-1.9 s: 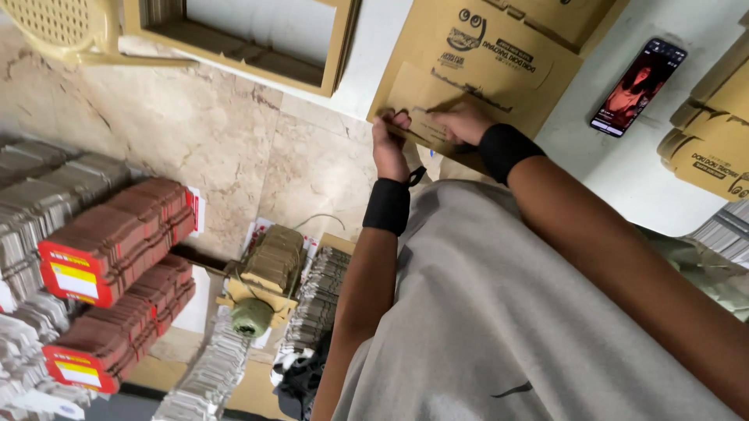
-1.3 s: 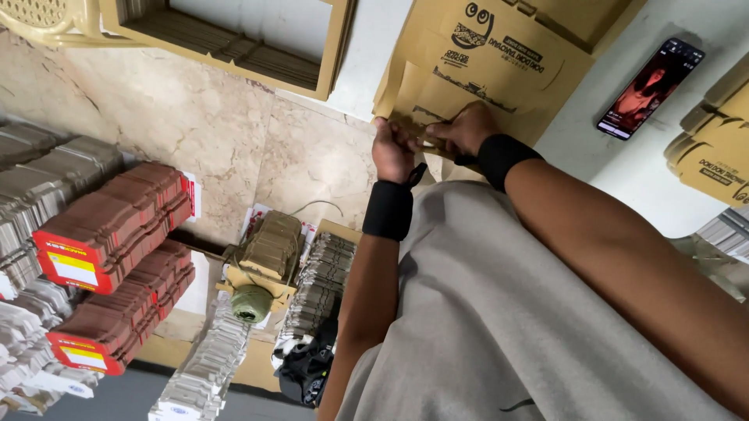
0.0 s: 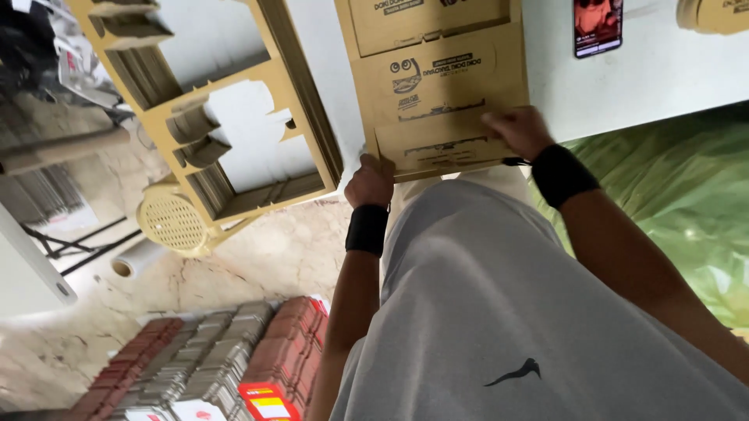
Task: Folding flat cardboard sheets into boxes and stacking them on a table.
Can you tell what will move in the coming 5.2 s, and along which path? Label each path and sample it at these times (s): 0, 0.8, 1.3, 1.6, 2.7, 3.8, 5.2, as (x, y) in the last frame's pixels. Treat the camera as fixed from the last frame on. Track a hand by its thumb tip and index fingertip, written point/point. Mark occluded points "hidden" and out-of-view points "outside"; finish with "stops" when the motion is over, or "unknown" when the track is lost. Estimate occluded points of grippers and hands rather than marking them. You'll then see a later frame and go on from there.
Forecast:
left hand: (388, 161)/(375, 167) (460, 159)/(460, 132) (494, 160)/(511, 93) (487, 155)/(505, 88) (460, 129)/(503, 73) (400, 103)/(396, 85) (388, 96)/(369, 89)
right hand: (487, 117)/(493, 131) (524, 146)/(504, 177) (524, 146)/(506, 173) (519, 149)/(500, 172) (510, 149)/(521, 168) (511, 151)/(523, 157) (515, 154)/(527, 150)

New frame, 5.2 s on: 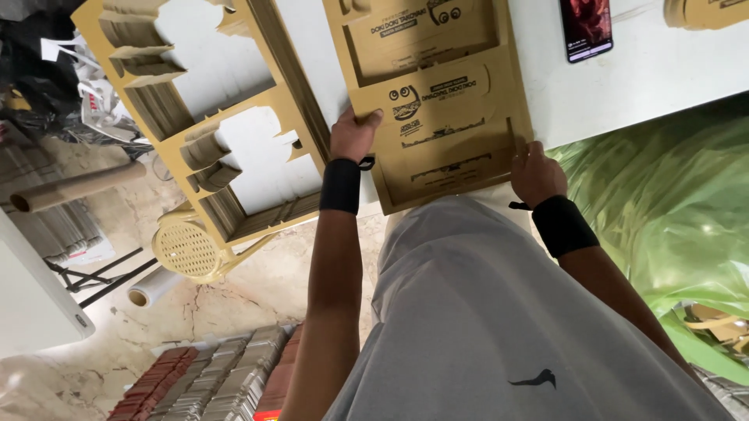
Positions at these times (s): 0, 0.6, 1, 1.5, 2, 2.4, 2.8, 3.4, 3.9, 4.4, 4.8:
stack of printed brown die-cut cardboard sheets: (428, 70) (433, 68) (431, 72) (430, 70) (429, 74) (427, 69) (429, 78) (423, 76) (422, 78) stops
left hand: (386, 111)/(368, 106) (386, 112)/(366, 111) (382, 116)/(368, 116) (381, 119)/(370, 122) (369, 134)/(365, 134) (369, 137)/(361, 125) (374, 148)/(366, 145) (368, 151)/(362, 146) (375, 154)/(368, 147) (373, 163)/(360, 160) (381, 163)/(364, 166)
right hand: (515, 158)/(527, 154) (511, 159)/(528, 153) (450, 126)/(459, 133) (380, 107)/(393, 126) (391, 121)/(402, 131) (374, 128)/(390, 143) (371, 138)/(392, 149) (369, 142)/(389, 151) (366, 140)/(385, 149) (370, 135)/(386, 143) (372, 136)/(386, 147)

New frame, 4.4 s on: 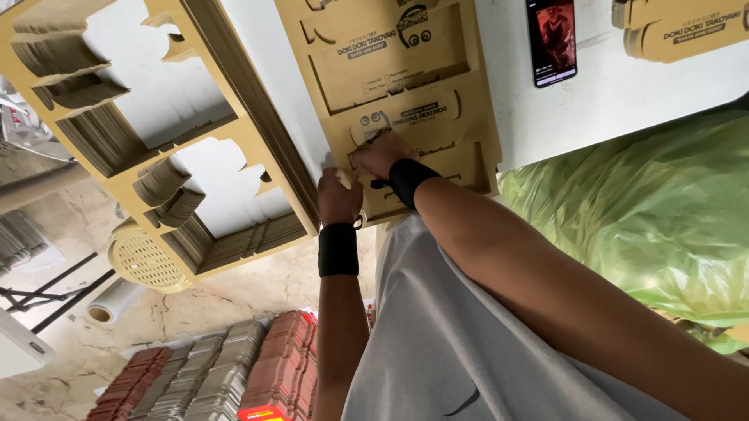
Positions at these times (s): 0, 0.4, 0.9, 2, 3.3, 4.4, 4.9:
left hand: (355, 179)/(340, 174) (363, 179)/(345, 180) (358, 180)/(342, 182) (360, 177)/(364, 188) (363, 155)/(346, 163) (363, 142)/(355, 128) (363, 153)/(343, 136)
right hand: (354, 159)/(371, 169) (356, 159)/(371, 171) (351, 159)/(369, 172) (351, 160)/(370, 171) (378, 185)/(392, 191) (369, 144)/(378, 162) (360, 138)/(367, 156)

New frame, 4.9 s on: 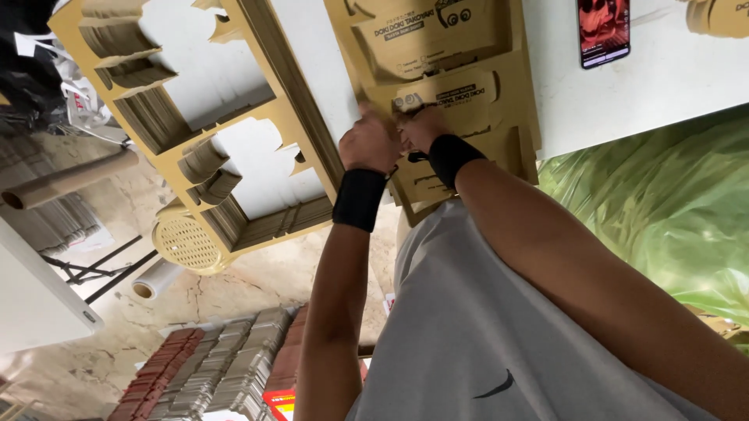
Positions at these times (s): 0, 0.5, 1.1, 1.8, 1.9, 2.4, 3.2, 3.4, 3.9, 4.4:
stack of printed brown die-cut cardboard sheets: (442, 74) (439, 79) (440, 79) (445, 80) (440, 83) (439, 81) (433, 80) (433, 79) (430, 80) (427, 75)
left hand: (393, 140)/(373, 122) (374, 85)/(378, 101) (372, 87)/(386, 103) (391, 99)/(387, 100) (385, 100)/(379, 100) (380, 100)/(382, 101) (362, 92)/(370, 95) (353, 92)/(362, 94) (353, 101)/(353, 109) (360, 116)/(341, 110)
right hand: (390, 125)/(397, 144) (402, 108)/(406, 134) (418, 139)/(431, 144) (426, 133)/(440, 140) (420, 142)/(438, 146) (412, 131)/(424, 138) (405, 140)/(416, 147) (395, 113)/(397, 133) (391, 109)/(396, 131) (385, 102)/(396, 130)

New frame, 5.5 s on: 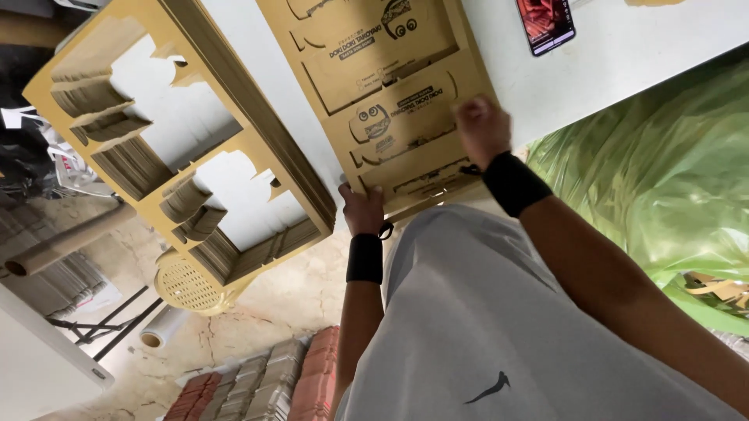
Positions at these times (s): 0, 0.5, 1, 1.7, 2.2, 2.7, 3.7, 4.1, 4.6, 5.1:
left hand: (378, 188)/(354, 186) (377, 188)/(356, 185) (377, 188)/(356, 184) (376, 187)/(357, 183) (398, 150)/(353, 143) (455, 88)/(377, 69) (443, 99)/(371, 74) (436, 104)/(370, 68) (450, 85)/(371, 69) (467, 101)/(393, 75)
right hand: (453, 111)/(461, 118) (481, 117)/(493, 103) (479, 105)/(489, 96) (475, 89)/(485, 81) (468, 71)/(477, 63) (467, 79)/(476, 84) (433, 82)/(461, 92) (449, 84)/(484, 90) (481, 107)/(482, 102) (482, 106)/(482, 95)

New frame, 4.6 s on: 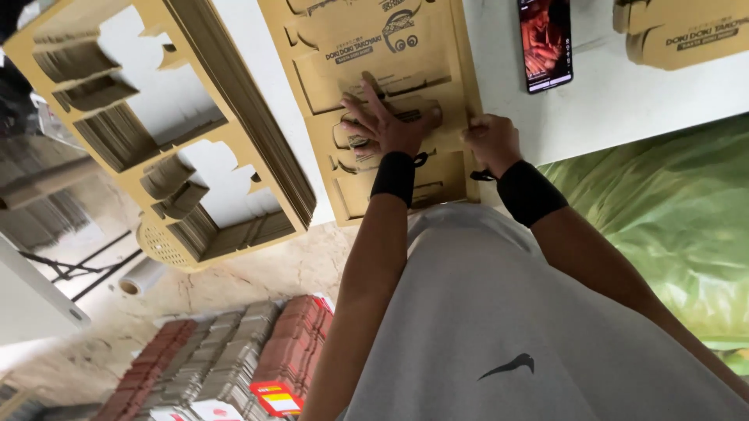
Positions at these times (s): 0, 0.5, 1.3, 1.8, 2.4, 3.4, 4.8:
left hand: (436, 112)/(361, 83) (450, 129)/(381, 92) stops

